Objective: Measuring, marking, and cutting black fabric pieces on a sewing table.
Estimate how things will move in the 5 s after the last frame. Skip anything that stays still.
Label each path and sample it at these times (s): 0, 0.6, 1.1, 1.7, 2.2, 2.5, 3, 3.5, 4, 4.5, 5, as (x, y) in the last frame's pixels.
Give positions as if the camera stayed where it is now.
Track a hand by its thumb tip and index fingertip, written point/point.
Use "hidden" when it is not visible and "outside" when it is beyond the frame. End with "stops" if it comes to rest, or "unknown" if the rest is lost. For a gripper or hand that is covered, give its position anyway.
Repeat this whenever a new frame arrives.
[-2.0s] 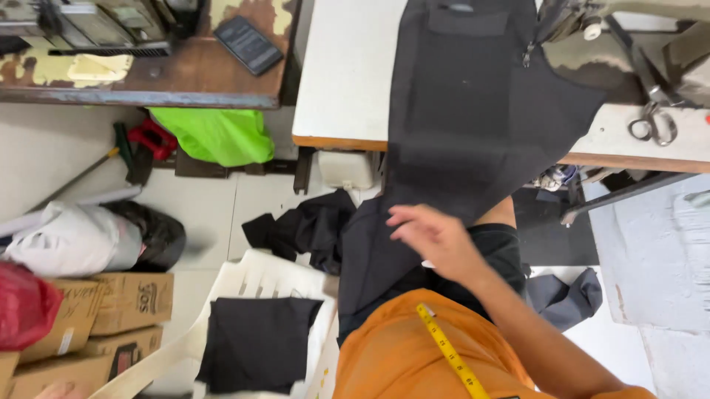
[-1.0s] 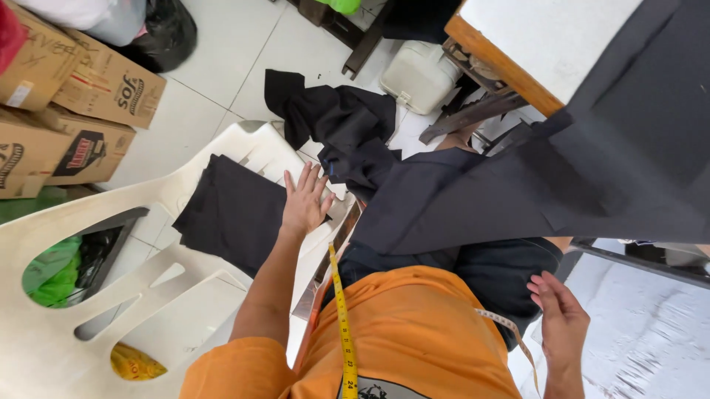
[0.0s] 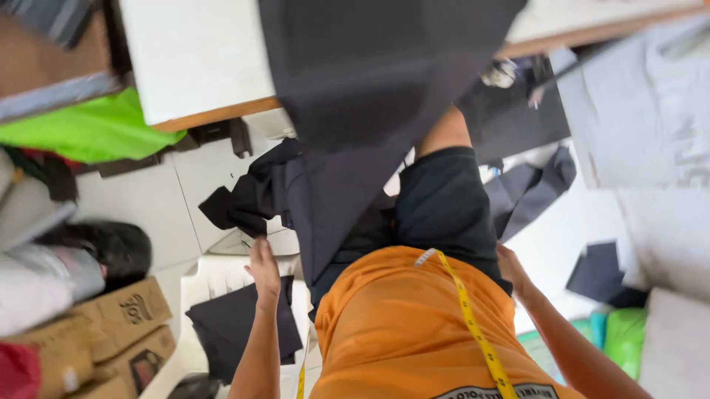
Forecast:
black trouser panel with pocket lining: (372, 78) (367, 37) (379, 57) (371, 46) (379, 55) (364, 39) (372, 33) (367, 20) (370, 14) (287, 52) (270, 38)
left hand: (268, 236)/(262, 231) (266, 209)/(263, 201) (292, 222)/(298, 221) (370, 222)/(365, 232) (376, 224)/(359, 206) (310, 91)/(304, 70) outside outside outside outside (149, 43)/outside
right hand: (493, 230)/(481, 226) (488, 269)/(486, 258) (523, 219)/(512, 219) (502, 110)/(500, 102) (515, 121)/(512, 109) (456, 107)/(456, 109) (456, 142)/(467, 136) (411, 111)/(417, 115) (437, 141)/(426, 142) (429, 52)/(426, 44) outside

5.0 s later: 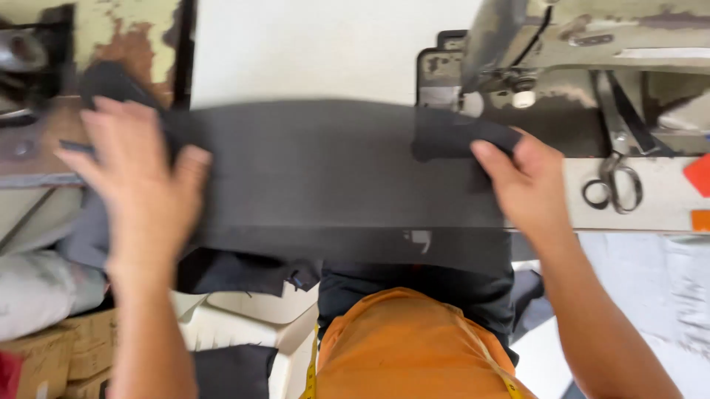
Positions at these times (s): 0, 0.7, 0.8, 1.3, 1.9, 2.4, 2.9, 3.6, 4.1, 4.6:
black trouser panel with pocket lining: (300, 177) (353, 144) (354, 145) (363, 147) (363, 147) (363, 147) (359, 138) (365, 120) (365, 116) (372, 120)
long dark metal ruler: (632, 116) (640, 115) (635, 120) (654, 120) (441, 187) (351, 167) (350, 159) (350, 159) (350, 159) (365, 143)
red tailor's chalk: (700, 175) (700, 175) (700, 175) (700, 175) (700, 175) (700, 175) (620, 148) (510, 111) (516, 108) (473, 154)
left hand: (188, 151)/(122, 106) (305, 145)/(281, 104) (312, 147)/(291, 106) (342, 162)/(329, 122) (343, 168)/(329, 132) (366, 170)/(358, 117) (311, 123)/(296, 76) (300, 109)/(287, 65) (315, 115)/(299, 66) (372, 139)/(369, 68)
right hand: (478, 141)/(479, 145) (652, 150)/(670, 136) (641, 150)/(663, 136) (673, 167)/(679, 154) (530, 294)/(532, 280) (626, 219)/(635, 206) unknown

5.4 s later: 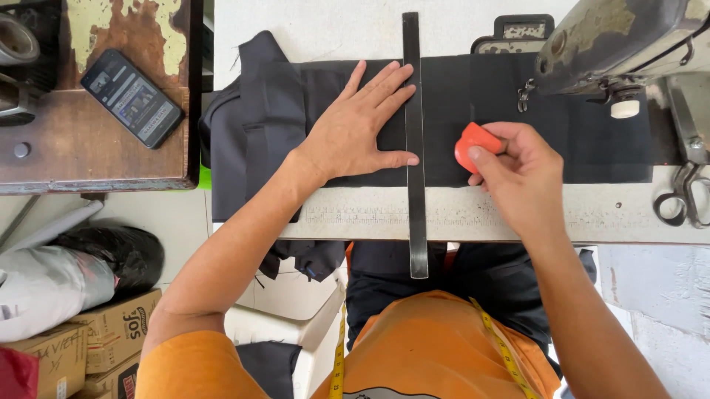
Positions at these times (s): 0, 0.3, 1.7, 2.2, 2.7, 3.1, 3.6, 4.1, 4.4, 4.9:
long dark metal ruler: (415, 146) (414, 144) hidden outside stops
red tailor's chalk: (477, 147) (446, 131) outside outside (554, 259) (493, 247) (492, 250) (545, 159) (568, 197) (512, 223)
yellow and white measuring tape: (338, 360) (338, 360) hidden (338, 266) (411, 233) (449, 224) (474, 226) (419, 172) stops
left hand: (420, 164)/(412, 85) (420, 166)/(412, 86) (372, 274)/(353, 275) (336, 277)/(343, 274) (407, 232)/(401, 237) (410, 219)/(441, 211) (467, 229)/(469, 191) (411, 171)/(404, 179) (399, 173)/(397, 182) (402, 176)/(399, 181)
right hand: (473, 149)/(479, 135) (446, 136)/(446, 123) outside outside (552, 258)/(534, 256) (495, 245)/(490, 247) (493, 243)/(488, 247) (546, 169)/(549, 156) (537, 197)/(538, 194) (498, 198)/(496, 174)

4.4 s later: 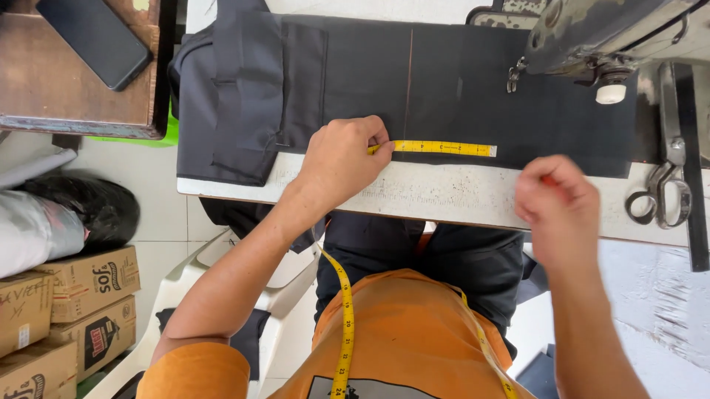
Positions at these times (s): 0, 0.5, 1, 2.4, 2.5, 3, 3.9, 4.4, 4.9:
black trouser panel with pocket lining: (405, 89) (405, 89) (405, 89) (405, 89) (400, 88) (402, 145) (402, 153) stops
red tailor's chalk: (549, 183) (489, 205) (492, 207) (578, 125) (579, 107) (589, 168) (540, 130) (519, 139) (512, 138)
yellow and white measuring tape: (399, 145) (399, 148) (406, 146) (390, 136) (401, 133) (391, 138) (456, 97) (402, 88) (396, 87)
left hand: (383, 143)/(380, 152) (386, 147)/(382, 152) (471, 173)/(491, 162) (460, 147)/(469, 129) (440, 146)/(440, 130) (377, 136)/(390, 123) (462, 104)/(468, 91) (391, 89)/(395, 84) (381, 87)/(392, 89)
right hand: (519, 181)/(520, 178) (479, 178)/(481, 154) (490, 181)/(490, 156) (566, 124)/(569, 128) (572, 106)/(576, 108) (572, 165)/(573, 165) (533, 127)/(535, 134) (509, 134)/(511, 141) (506, 136)/(509, 140)

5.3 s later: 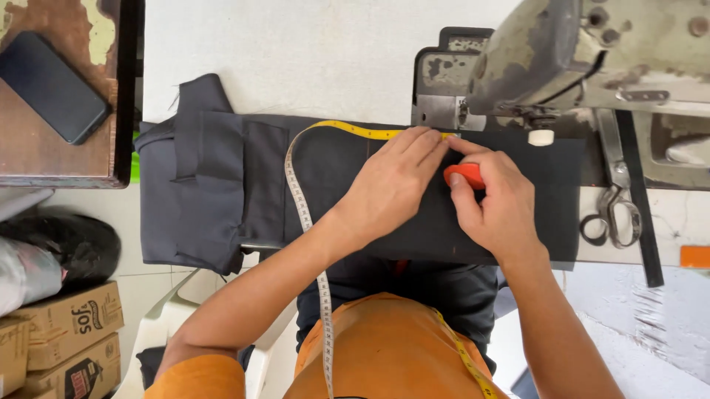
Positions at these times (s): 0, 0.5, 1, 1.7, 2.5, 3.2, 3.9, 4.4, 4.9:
black trouser panel with pocket lining: (349, 191) (349, 191) (349, 191) (352, 181) (369, 170) (336, 152) stops
red tailor's chalk: (464, 175) (486, 150) (476, 148) outside stops
yellow and white measuring tape: (355, 130) (352, 145) (352, 151) (288, 140) (385, 327) stops
left hand: (426, 163)/(443, 145) (447, 187)/(453, 154) (452, 197)/(454, 155) (455, 122)/(452, 128) (355, 167)/(332, 111) unknown
right hand: (452, 173)/(461, 173) (480, 156)/(479, 163) (472, 148)/(482, 167) outside (707, 242)/outside outside unknown

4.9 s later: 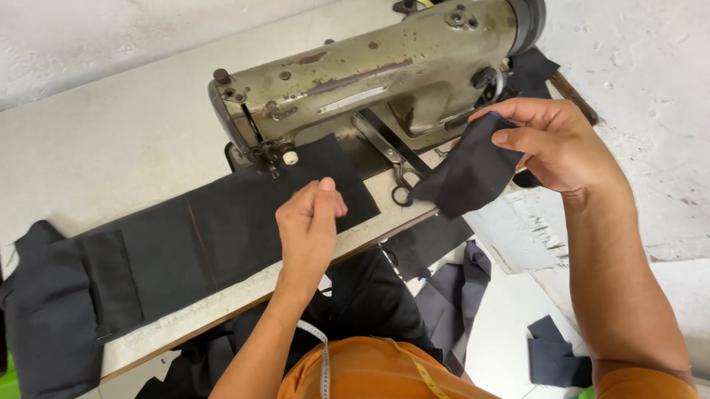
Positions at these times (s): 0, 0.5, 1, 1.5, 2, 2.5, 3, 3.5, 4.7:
large metal scissors: (394, 158) (394, 158) (404, 154) (383, 237) (407, 199) (392, 161) stops
small black fabric scrap: (472, 166) (383, 201) (305, 237) (326, 234) (331, 237) (331, 252) (408, 204) (469, 179) (292, 208)
left hand: (340, 182)/(346, 205) (359, 204)/(363, 207) (274, 222)/(287, 225) (295, 214)/(308, 223) (293, 218)/(304, 222) (304, 238)/(310, 222) (350, 222)/(343, 201) (449, 156)/(441, 131) (260, 179)/(273, 180)
right hand: (493, 138)/(474, 119) (422, 151)/(410, 140) (372, 149)/(373, 149) (330, 232)/(341, 227) (352, 185)/(360, 180) (322, 228)/(305, 201) (405, 188)/(404, 172) (443, 302)/(438, 310) (306, 227)/(300, 210)

